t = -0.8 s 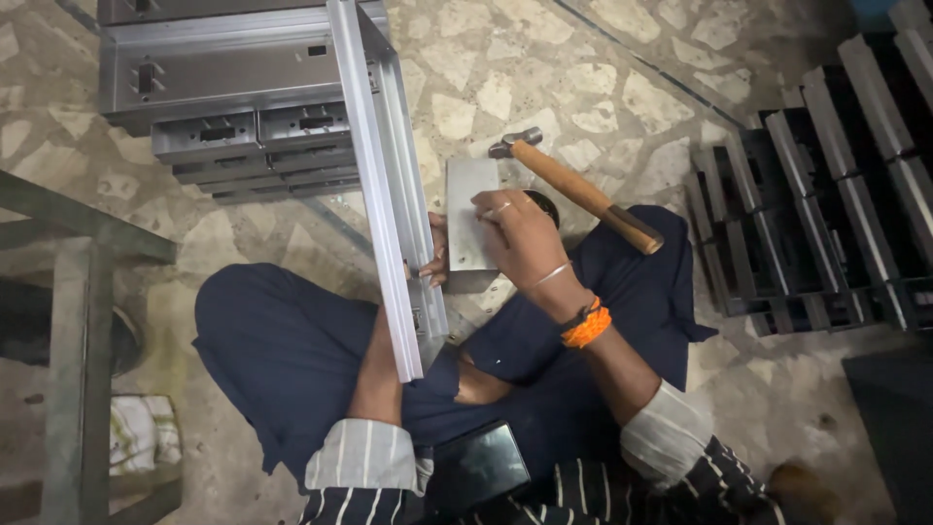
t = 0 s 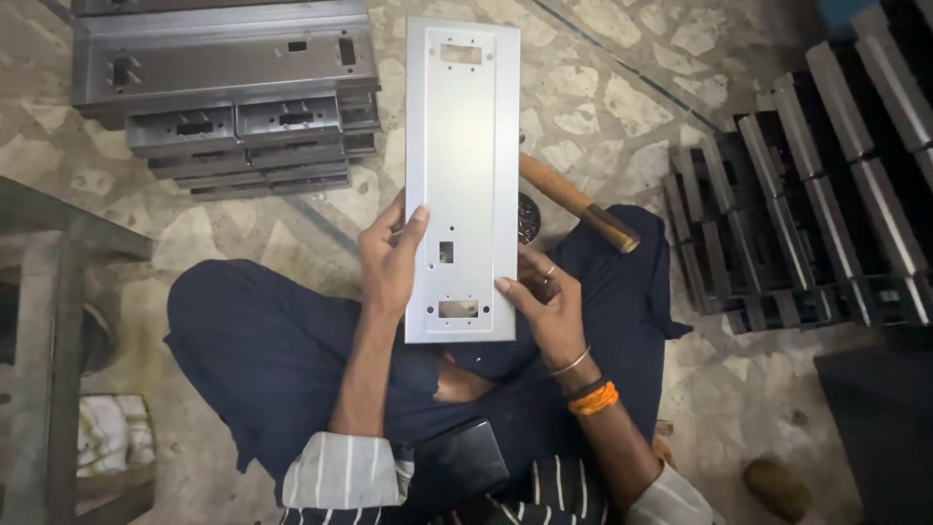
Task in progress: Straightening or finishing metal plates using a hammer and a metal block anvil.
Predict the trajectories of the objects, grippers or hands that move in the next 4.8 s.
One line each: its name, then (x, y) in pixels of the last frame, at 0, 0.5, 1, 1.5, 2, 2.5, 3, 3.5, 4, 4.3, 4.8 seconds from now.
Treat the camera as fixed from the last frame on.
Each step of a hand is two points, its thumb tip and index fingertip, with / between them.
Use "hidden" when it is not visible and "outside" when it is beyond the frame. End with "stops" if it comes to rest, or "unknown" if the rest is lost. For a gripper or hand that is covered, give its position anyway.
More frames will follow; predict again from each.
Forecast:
hammer with wooden handle: (566, 193) (566, 193) (566, 193) (566, 193) (566, 193) (566, 193) (566, 193) (565, 194) (559, 134) (534, 220) (511, 238)
left hand: (421, 210)/(417, 186) (423, 207)/(416, 191) (426, 201)/(418, 187) (432, 200)/(424, 187) (436, 198)/(423, 176) (434, 199)/(425, 177) stops
right hand: (501, 285)/(509, 250) (507, 273)/(512, 240) (509, 265)/(512, 235) (509, 259)/(510, 234) (509, 258)/(509, 235) (508, 259)/(510, 236) (512, 259)/(512, 238) (523, 182)/(530, 157) (550, 154)/(559, 143) (531, 246)/(537, 232) (512, 272)/(535, 259)

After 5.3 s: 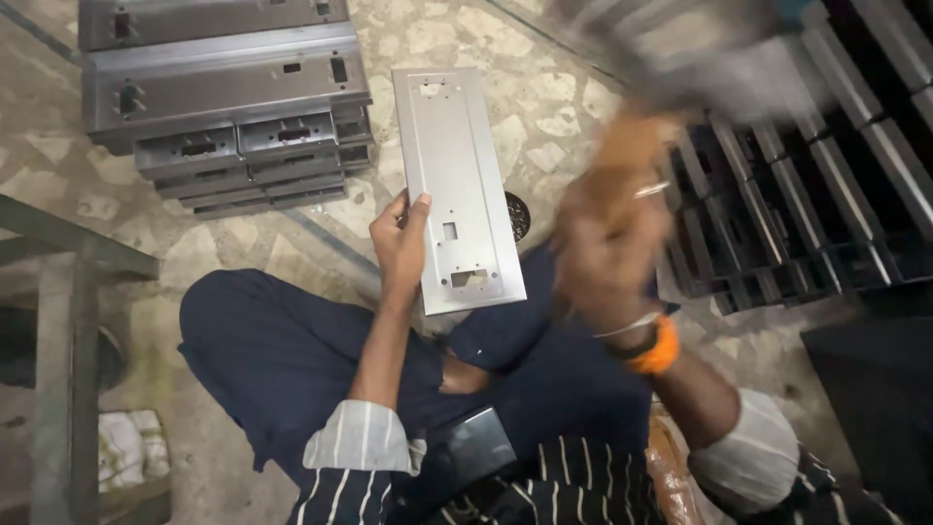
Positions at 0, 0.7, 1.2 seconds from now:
hammer with wooden handle: (639, 153) (500, 220) (491, 221)
right hand: (565, 200)/(578, 185) (506, 254)/(534, 253) (495, 262)/(527, 260)

